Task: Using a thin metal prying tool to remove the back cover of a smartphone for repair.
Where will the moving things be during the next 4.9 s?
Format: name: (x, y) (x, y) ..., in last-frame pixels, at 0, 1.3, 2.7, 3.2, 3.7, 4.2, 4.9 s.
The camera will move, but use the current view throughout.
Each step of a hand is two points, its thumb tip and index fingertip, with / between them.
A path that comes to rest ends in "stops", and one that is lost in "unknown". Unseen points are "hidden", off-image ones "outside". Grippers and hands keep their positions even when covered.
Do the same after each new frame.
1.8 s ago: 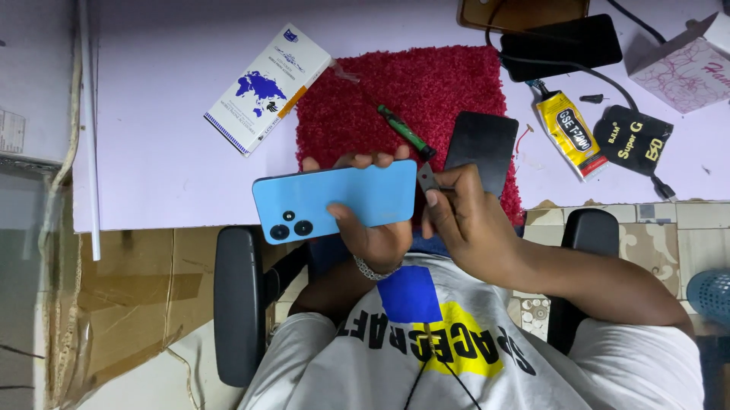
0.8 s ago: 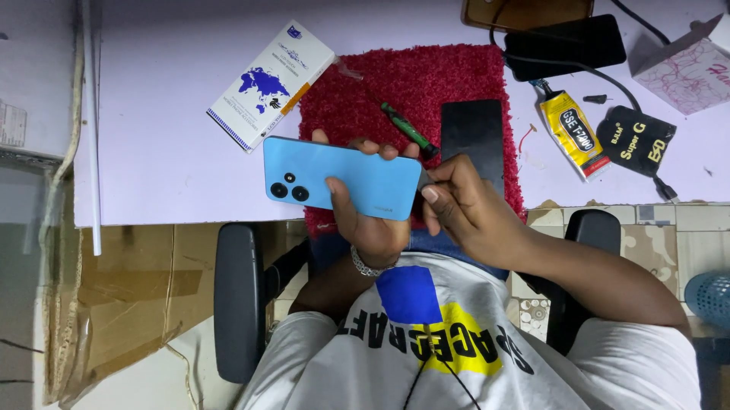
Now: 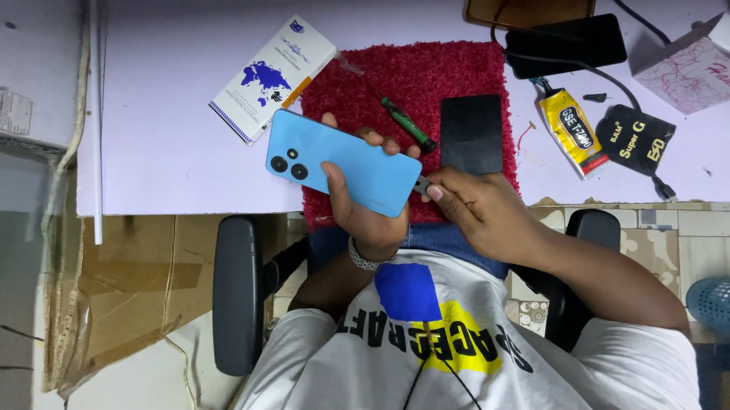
light blue smartphone: (343, 163) (340, 160) (346, 155) (351, 150) (344, 157) (344, 166) (343, 170)
thin metal prying tool: (423, 186) (414, 198) (439, 208) (432, 205) (434, 190) (437, 176) (436, 174)
left hand: (325, 166)/(329, 118) (327, 165)/(326, 116) (329, 156)/(330, 110) (330, 148)/(341, 107) (325, 158)/(330, 111) (329, 171)/(325, 121) (332, 178)/(323, 125)
right hand: (433, 185)/(422, 196) (422, 200)/(408, 207) (441, 248)/(428, 207) (451, 218)/(435, 228) (446, 193)/(438, 178) (445, 180)/(445, 167) (445, 181)/(447, 166)

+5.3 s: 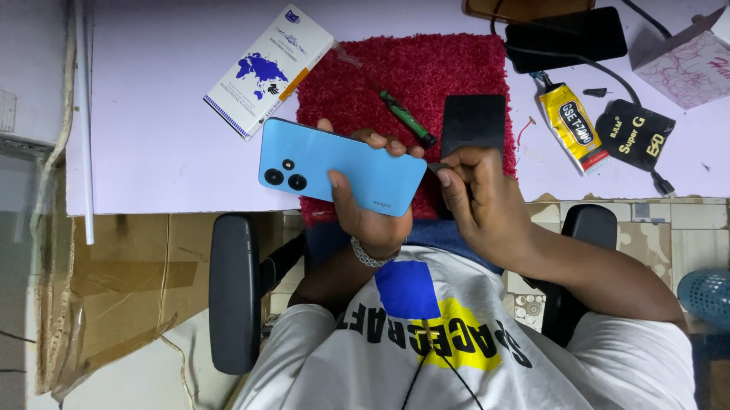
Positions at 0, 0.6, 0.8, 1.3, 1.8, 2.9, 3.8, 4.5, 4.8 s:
thin metal prying tool: (437, 170) (429, 182) (430, 180) (423, 188) (425, 184) (425, 188) hidden hidden hidden
left hand: (332, 176)/(324, 121) (330, 171)/(327, 116) (330, 171)/(327, 116) (331, 170)/(329, 117) (334, 165)/(333, 112) (332, 163)/(334, 110) (333, 167)/(335, 112) (328, 170)/(327, 111) (346, 162)/(360, 99)
right hand: (444, 176)/(449, 162) (429, 186)/(429, 178) (437, 179)/(432, 196) (429, 187)/(428, 210) (430, 182)/(427, 197) (432, 183)/(427, 199) (421, 195)/(422, 211) (408, 204)/(412, 224) (420, 196)/(418, 221)

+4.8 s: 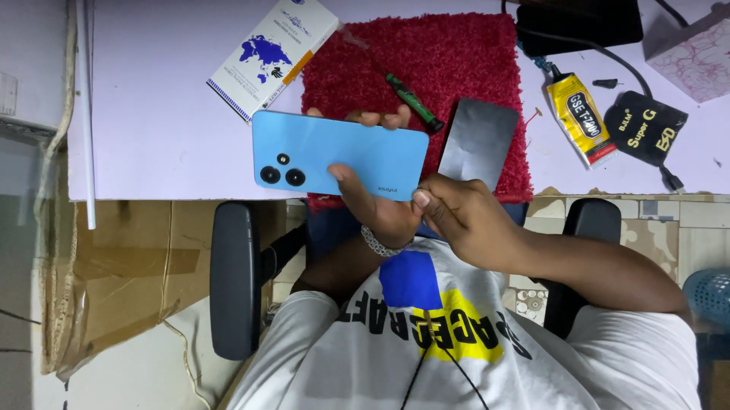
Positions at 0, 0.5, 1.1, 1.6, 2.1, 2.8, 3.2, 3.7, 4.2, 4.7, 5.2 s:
light blue smartphone: (340, 155) (424, 140) (397, 91) (382, 103) (377, 99) (380, 103) (379, 109) (376, 108) (370, 104) (364, 98) (356, 98)
thin metal prying tool: hidden hidden (475, 79) (469, 99) (468, 92) (468, 105) (449, 99) (444, 103) hidden hidden hidden
left hand: (344, 153)/(360, 89) (320, 150)/(386, 122) (400, 128)/(374, 39) (384, 149)/(372, 61) (381, 150)/(356, 71) (384, 150)/(359, 72) (389, 145)/(351, 69) (388, 139)/(347, 67) (387, 132)/(336, 60) (382, 129)/(328, 58) (377, 135)/(315, 54)
right hand: (419, 189)/(417, 215) (502, 101)/(509, 126) (482, 79)/(473, 108) (469, 92)/(461, 107) (466, 87)/(454, 106) (464, 99)/(454, 120) (453, 99)/(455, 112) (446, 110)/(443, 135) (427, 116)/(423, 143) (412, 116)/(407, 140) (380, 129)/(391, 146)

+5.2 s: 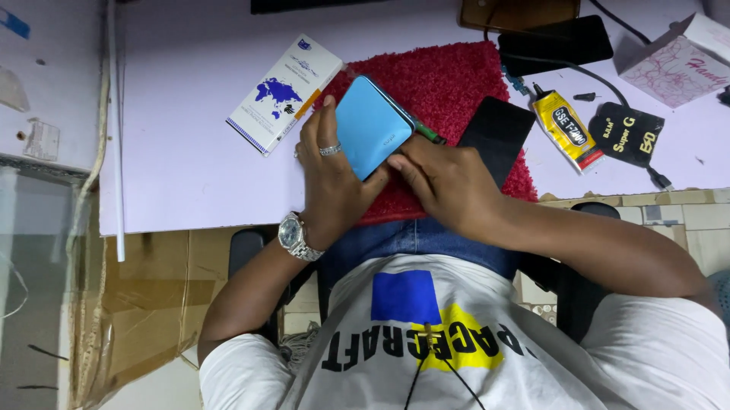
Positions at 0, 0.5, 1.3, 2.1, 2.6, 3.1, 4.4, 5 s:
light blue smartphone: (365, 132) (381, 130) (412, 140) (418, 130) (413, 134) (398, 143) (398, 145) (397, 156)
left hand: (385, 163)/(328, 98) (387, 125)/(373, 89) (407, 135)/(409, 141) (397, 109)/(413, 114) (395, 110)/(398, 88) (374, 83)/(441, 76) (351, 131)/(440, 97) (382, 134)/(442, 110)
right hand: (388, 158)/(399, 172) (425, 128)/(447, 140) (457, 153)/(468, 167) (478, 86)/(494, 41) (417, 105)/(425, 100) (412, 107)/(418, 107) (407, 136)/(409, 149) (391, 168)/(416, 165)

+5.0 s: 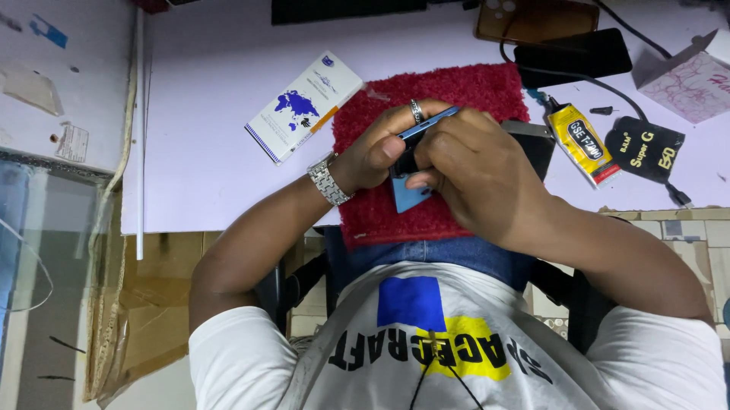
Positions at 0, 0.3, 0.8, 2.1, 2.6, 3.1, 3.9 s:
light blue smartphone: (412, 163) (421, 167) (411, 145) (389, 165) (409, 167) (396, 191) (383, 150)
red shaggy mat: (382, 199) (450, 220) (393, 119) stops
left hand: (398, 141)/(458, 118) (401, 95)/(445, 118) (400, 80)/(454, 91) (386, 218)/(327, 177) (461, 214)/(408, 230) (356, 216)/(393, 169) (343, 166)/(412, 136)
right hand: (406, 175)/(430, 173) (413, 142)/(432, 122) (439, 280)/(439, 238) (419, 251)/(418, 114) (453, 225)/(417, 166) (435, 244)/(410, 221) (408, 207)/(387, 189)

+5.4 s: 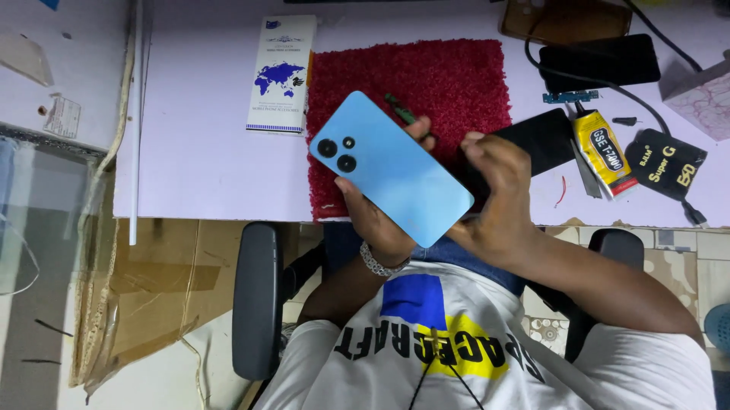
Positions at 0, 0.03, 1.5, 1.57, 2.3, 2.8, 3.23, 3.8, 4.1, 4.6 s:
light blue smartphone: (391, 169) (389, 170) (445, 132) (440, 134) (428, 140) (437, 136) (437, 133) (434, 134) (434, 134) (434, 146)
left hand: (341, 177)/(399, 126) (340, 178)/(396, 125) (505, 208)/(434, 129) (494, 186)/(426, 117) (455, 203)/(421, 129) (447, 189)/(433, 133) (441, 193)/(437, 140) (423, 190)/(442, 146) (408, 191)/(435, 154) (484, 189)/(408, 102)
right hand: (421, 199)/(460, 144) (423, 197)/(465, 135) (447, 194)/(449, 179) (451, 195)/(448, 181) (441, 194)/(439, 152) (445, 190)/(442, 155) (445, 181)/(442, 177) (444, 173)/(455, 196) (447, 174)/(454, 200) (454, 195)/(453, 167)

